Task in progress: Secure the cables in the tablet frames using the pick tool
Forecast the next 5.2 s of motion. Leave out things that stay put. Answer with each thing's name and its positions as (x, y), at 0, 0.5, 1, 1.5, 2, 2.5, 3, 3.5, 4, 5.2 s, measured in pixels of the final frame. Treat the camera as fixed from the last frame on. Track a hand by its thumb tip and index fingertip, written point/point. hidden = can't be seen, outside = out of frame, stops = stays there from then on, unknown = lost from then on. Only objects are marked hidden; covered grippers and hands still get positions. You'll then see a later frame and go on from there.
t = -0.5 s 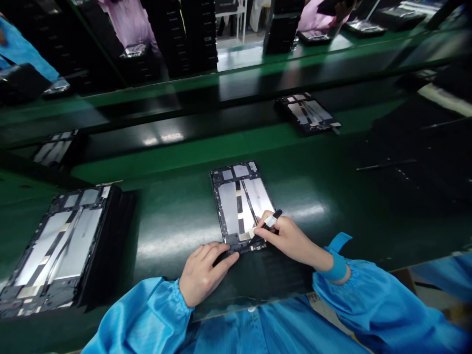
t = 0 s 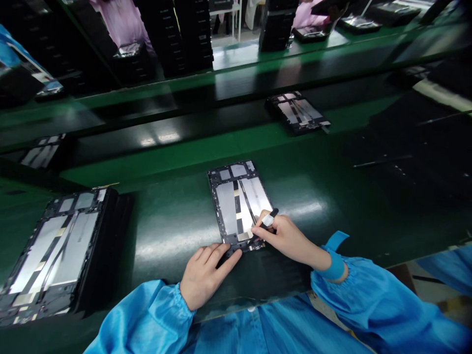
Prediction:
open tablet frame with cables: (240, 205) (242, 205) (254, 205) (176, 121) (146, 131) stops
open tablet frame with cables: (298, 111) (298, 111) (298, 111) (298, 111) (298, 111) (262, 111) (257, 152) (251, 209) (252, 206) (253, 197)
black pick tool with white band: (267, 221) (268, 219) (298, 188) (320, 150) (287, 133) (270, 141) (275, 161) (290, 213) (258, 241) (253, 242)
left hand: (225, 261)/(239, 251) (236, 260)/(244, 248) (251, 253)/(252, 240) (186, 154)/(192, 137) (254, 156)/(265, 138) (229, 145)/(220, 129) (231, 175)/(226, 171) (228, 251)/(223, 220) (237, 242)/(238, 245) (231, 254)/(238, 243)
right hand: (252, 228)/(256, 235) (253, 225)/(257, 232) (285, 181)/(274, 181) (317, 143)/(312, 137) (288, 135)/(286, 123) (270, 144)/(270, 132) (267, 167)/(267, 152) (280, 228)/(273, 205) (249, 237)/(238, 233) (262, 241)/(233, 233)

